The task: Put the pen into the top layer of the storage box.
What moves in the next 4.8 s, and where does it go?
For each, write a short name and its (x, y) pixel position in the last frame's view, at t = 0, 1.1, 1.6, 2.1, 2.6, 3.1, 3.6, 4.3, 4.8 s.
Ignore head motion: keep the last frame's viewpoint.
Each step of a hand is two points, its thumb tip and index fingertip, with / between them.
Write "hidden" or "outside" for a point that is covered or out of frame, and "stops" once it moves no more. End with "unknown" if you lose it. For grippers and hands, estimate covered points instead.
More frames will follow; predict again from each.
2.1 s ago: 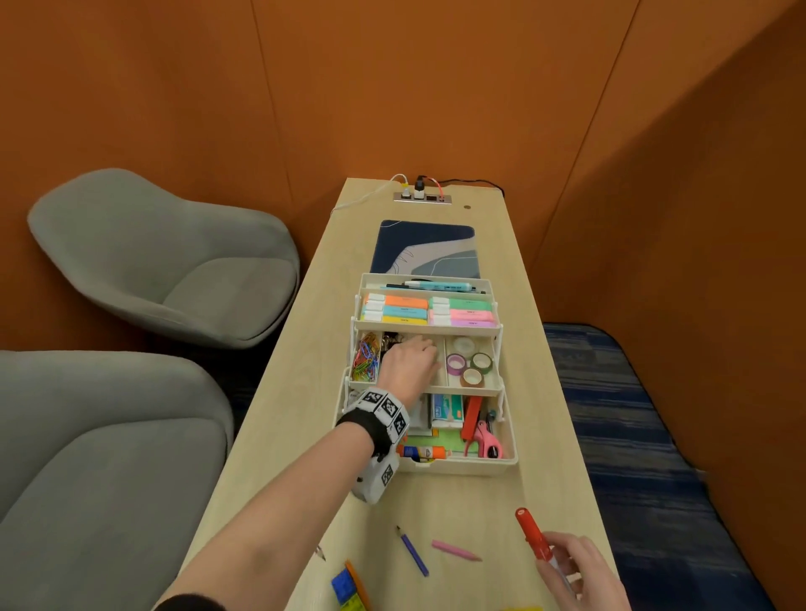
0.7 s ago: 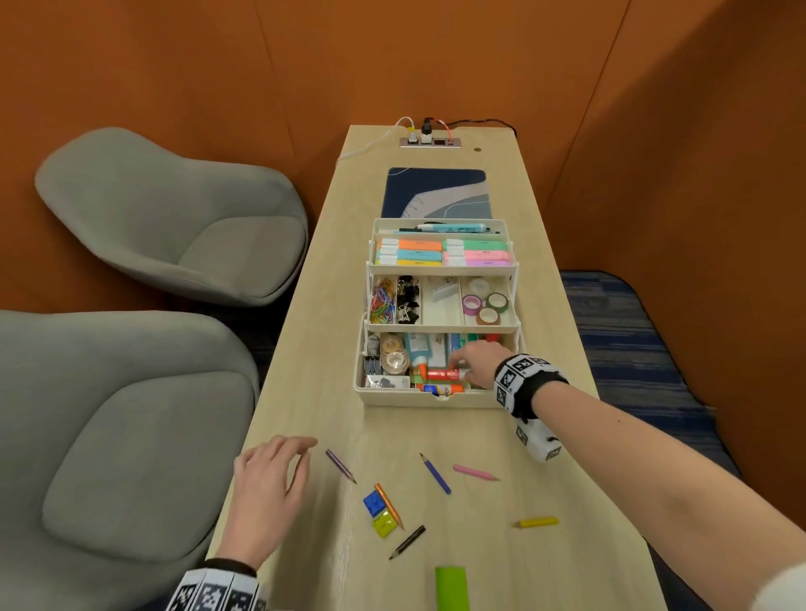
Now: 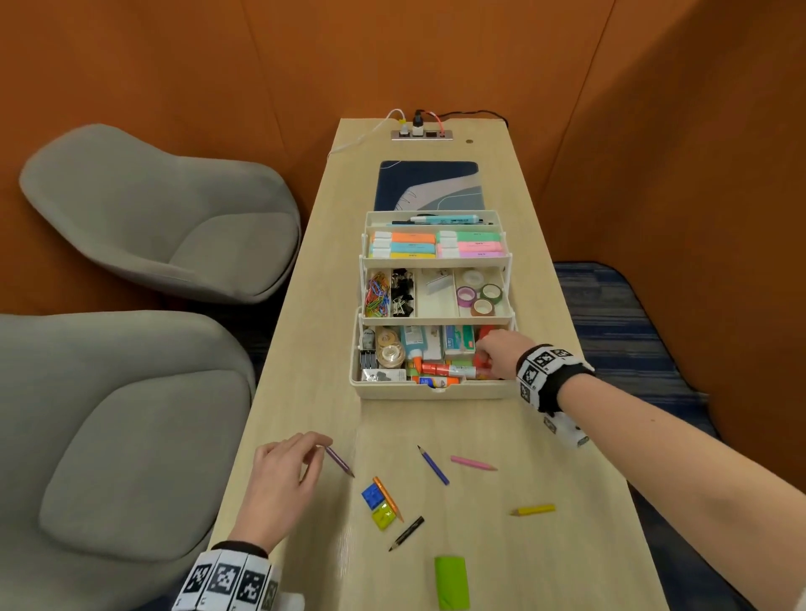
short pink pencil: (474, 462) (474, 462) (474, 462) (473, 464) (459, 471) hidden hidden hidden hidden
short blue pencil: (433, 465) (433, 465) (433, 465) (439, 475) (393, 432) (293, 468) (334, 462) (355, 427) (372, 398)
short purple pencil: (339, 460) (339, 460) (339, 460) (339, 460) (339, 460) (339, 460) (339, 469) (327, 449) (374, 397)
short black pencil: (407, 533) (407, 533) (407, 533) (407, 533) (407, 533) (406, 534) (408, 509) (431, 465) (448, 433)
short orange pencil: (388, 498) (388, 498) (388, 498) (388, 498) (388, 498) (388, 498) (388, 498) (384, 493) (422, 420)
left hand: (322, 450)/(335, 448) (418, 473)/(425, 471) (347, 476)/(351, 473) (444, 452)/(420, 462) (389, 440)/(385, 444) (303, 462)/(305, 470) (334, 470)/(344, 459) (333, 442)/(343, 437) (404, 389)/(393, 407)
right hand: (485, 364)/(485, 363) (528, 515)/(522, 500) (475, 462)/(484, 457) (489, 467)/(503, 486) (458, 444)/(457, 466) (417, 531)/(410, 527) (413, 514)/(421, 515) (391, 509)/(400, 497) (430, 439)/(436, 447)

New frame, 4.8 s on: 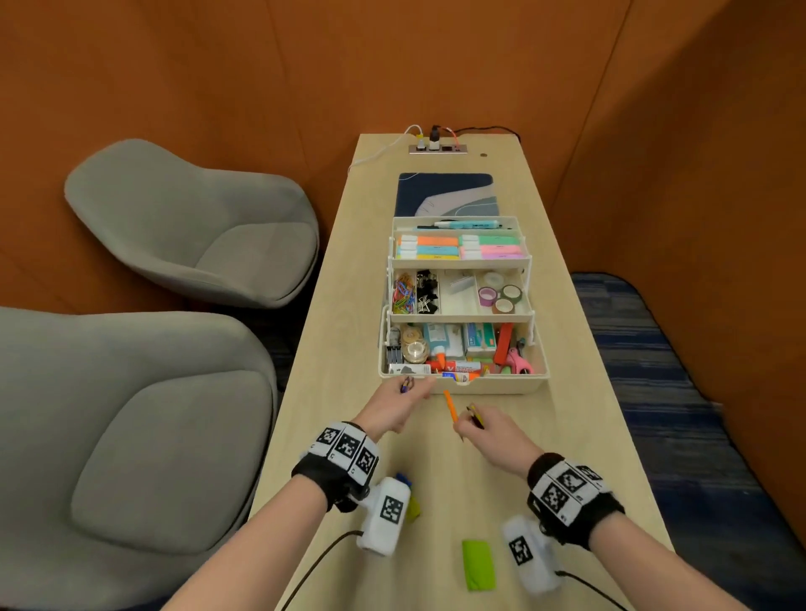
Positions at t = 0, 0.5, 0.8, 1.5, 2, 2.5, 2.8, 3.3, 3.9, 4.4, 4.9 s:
short yellow pencil: hidden hidden hidden hidden (525, 370) (523, 369) (543, 348) hidden hidden hidden hidden
short blue pencil: (404, 385) (402, 316) (401, 281) hidden hidden hidden hidden hidden hidden hidden hidden
short purple pencil: (408, 383) (406, 316) (404, 282) hidden hidden (451, 303) hidden hidden hidden hidden hidden
short black pencil: (476, 420) (492, 398) (501, 385) (522, 356) (518, 362) (515, 362) (538, 337) (523, 293) hidden hidden hidden
short orange pencil: (451, 407) (471, 287) (469, 290) (464, 298) stops
left hand: (434, 377)/(424, 394) (421, 286)/(425, 297) (411, 306)/(425, 295) (445, 295)/(458, 290) (460, 298)/(458, 295) (445, 299)/(462, 295) (458, 295)/(460, 296) (463, 305)/(453, 311) (448, 303)/(440, 303) (448, 290)/(440, 288) (450, 302)/(446, 303)
right hand: (459, 424)/(465, 431) (466, 295)/(476, 300) (466, 296)/(476, 295) (509, 331)/(503, 341) (505, 335)/(498, 348) (502, 334)/(493, 346) (524, 312)/(519, 319) (513, 276)/(501, 280) (451, 292)/(463, 288) (459, 297)/(467, 294) (481, 289)/(493, 293)

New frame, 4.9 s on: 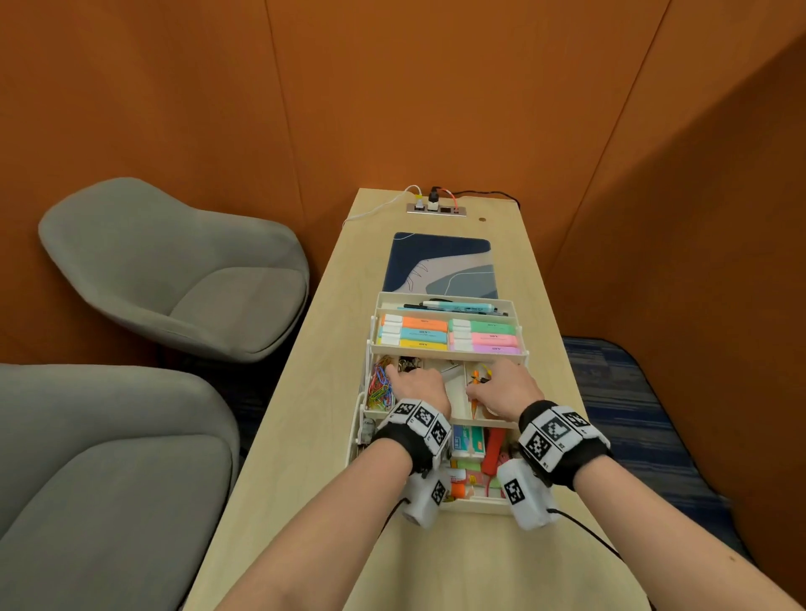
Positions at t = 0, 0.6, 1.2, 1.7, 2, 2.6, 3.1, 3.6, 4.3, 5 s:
short yellow pencil: hidden hidden hidden hidden hidden (445, 373) (455, 366) (464, 357) (444, 400) (446, 391)
left hand: (433, 396)/(428, 398) (443, 378)/(433, 389) (453, 399)/(447, 396) (427, 383)/(437, 377) (427, 377)/(434, 374) (442, 385)/(430, 375) (426, 376)/(424, 373) (435, 395)/(440, 376) (425, 390)/(429, 387) (438, 395)/(439, 392)
right hand: (469, 389)/(482, 394) (479, 381)/(488, 376) (458, 376)/(470, 379) (447, 391)/(458, 389) (441, 378)/(453, 390) (437, 387)/(438, 397) (445, 373)/(441, 384) (450, 360)/(442, 369) (436, 400)/(434, 407) (447, 375)/(442, 381)

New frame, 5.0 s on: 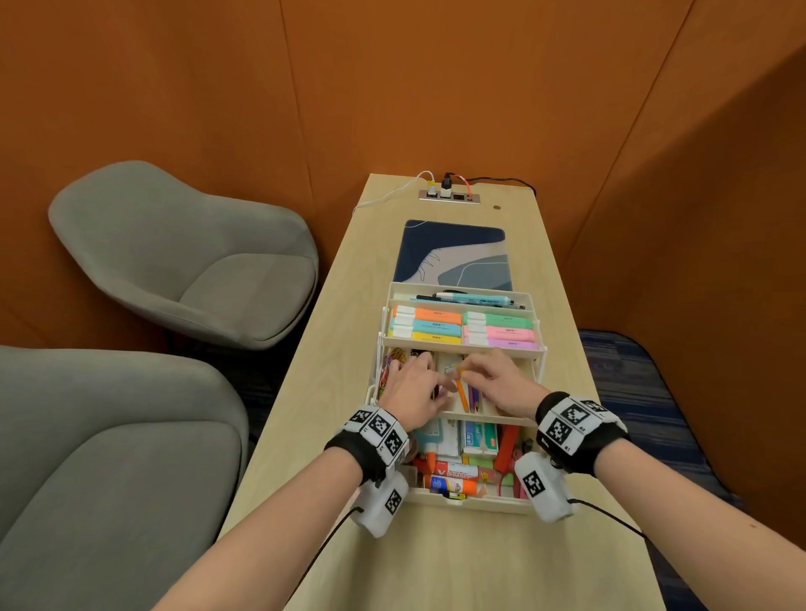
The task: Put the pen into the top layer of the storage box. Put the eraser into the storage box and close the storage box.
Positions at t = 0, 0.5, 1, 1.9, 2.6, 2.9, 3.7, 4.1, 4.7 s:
left hand: (452, 391)/(453, 387) (453, 392)/(443, 393) (451, 388)/(448, 384) (456, 407)/(437, 401) (457, 405)/(437, 410) (465, 404)/(460, 398) (465, 405)/(448, 409) (436, 475)/(446, 457) outside
right hand: (462, 371)/(456, 376) (463, 386)/(441, 388) (464, 385)/(443, 386) (472, 401)/(450, 390) (482, 382)/(469, 372) (482, 382)/(471, 371) (482, 393)/(475, 364) (542, 588)/(520, 561) outside

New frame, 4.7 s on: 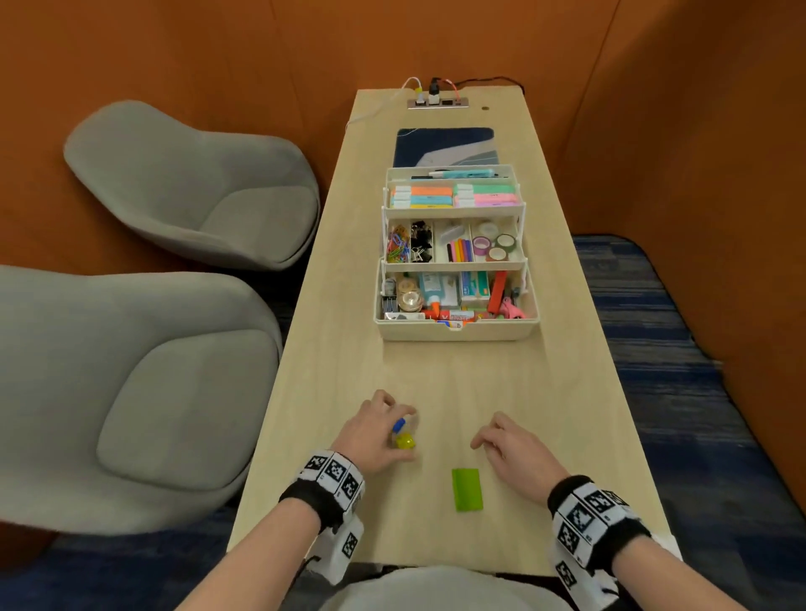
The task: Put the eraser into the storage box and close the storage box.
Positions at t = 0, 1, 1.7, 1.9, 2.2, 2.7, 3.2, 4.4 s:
blue pencil sharpener: (398, 426) (391, 353) (379, 309) (371, 313) (369, 315) (383, 306) hidden (449, 247)
yellow pencil sharpener: (404, 441) (403, 350) (390, 305) (383, 310) (380, 313) (394, 303) (444, 285) (486, 277)
green eraser: (467, 489) (469, 492) (455, 292) (453, 284) (450, 281) stops
left hand: (415, 453)/(412, 415) (414, 351)/(405, 350) (403, 303)/(396, 306) (395, 306)/(387, 310) (392, 310)/(383, 315) (408, 301)/(400, 305) (455, 288)/(443, 286) (442, 242)/(452, 238)
right hand: (484, 440)/(469, 443) (471, 495)/(458, 468) (465, 285)/(463, 288) (459, 287)/(454, 287) (454, 286)/(447, 285) (451, 295)/(459, 299) (443, 280)/(441, 277) (490, 266)/(490, 268)

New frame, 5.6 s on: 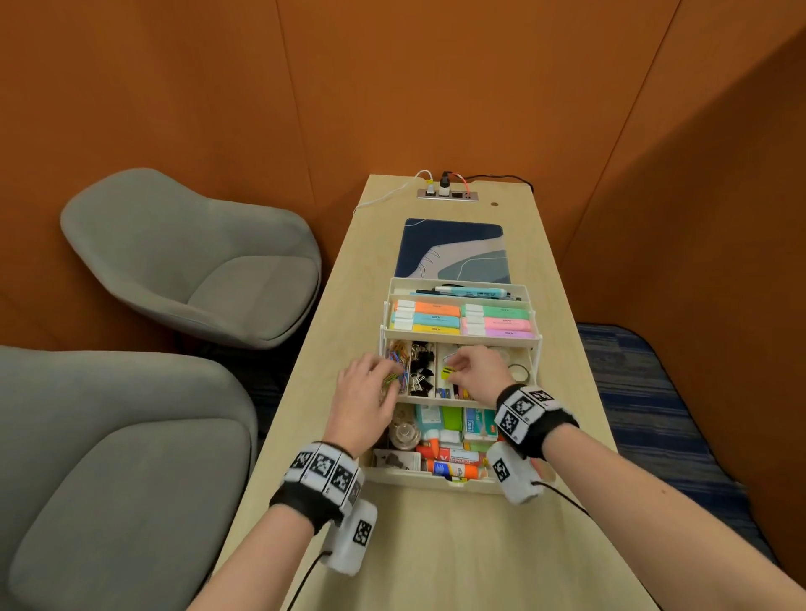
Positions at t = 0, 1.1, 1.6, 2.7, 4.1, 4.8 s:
white tiered storage box: (461, 391) (461, 391) (461, 391) (459, 389) (463, 422) (460, 437)
left hand: (397, 383)/(404, 372) (382, 414)/(389, 410) (366, 413)/(374, 411) (376, 289)/(384, 325) (362, 322)/(373, 352) (389, 427)/(360, 419)
right hand: (449, 375)/(446, 364) (453, 378)/(437, 382) (461, 377)/(439, 369) (552, 314)/(525, 345) (600, 345)/(569, 360) (548, 445)/(552, 449)

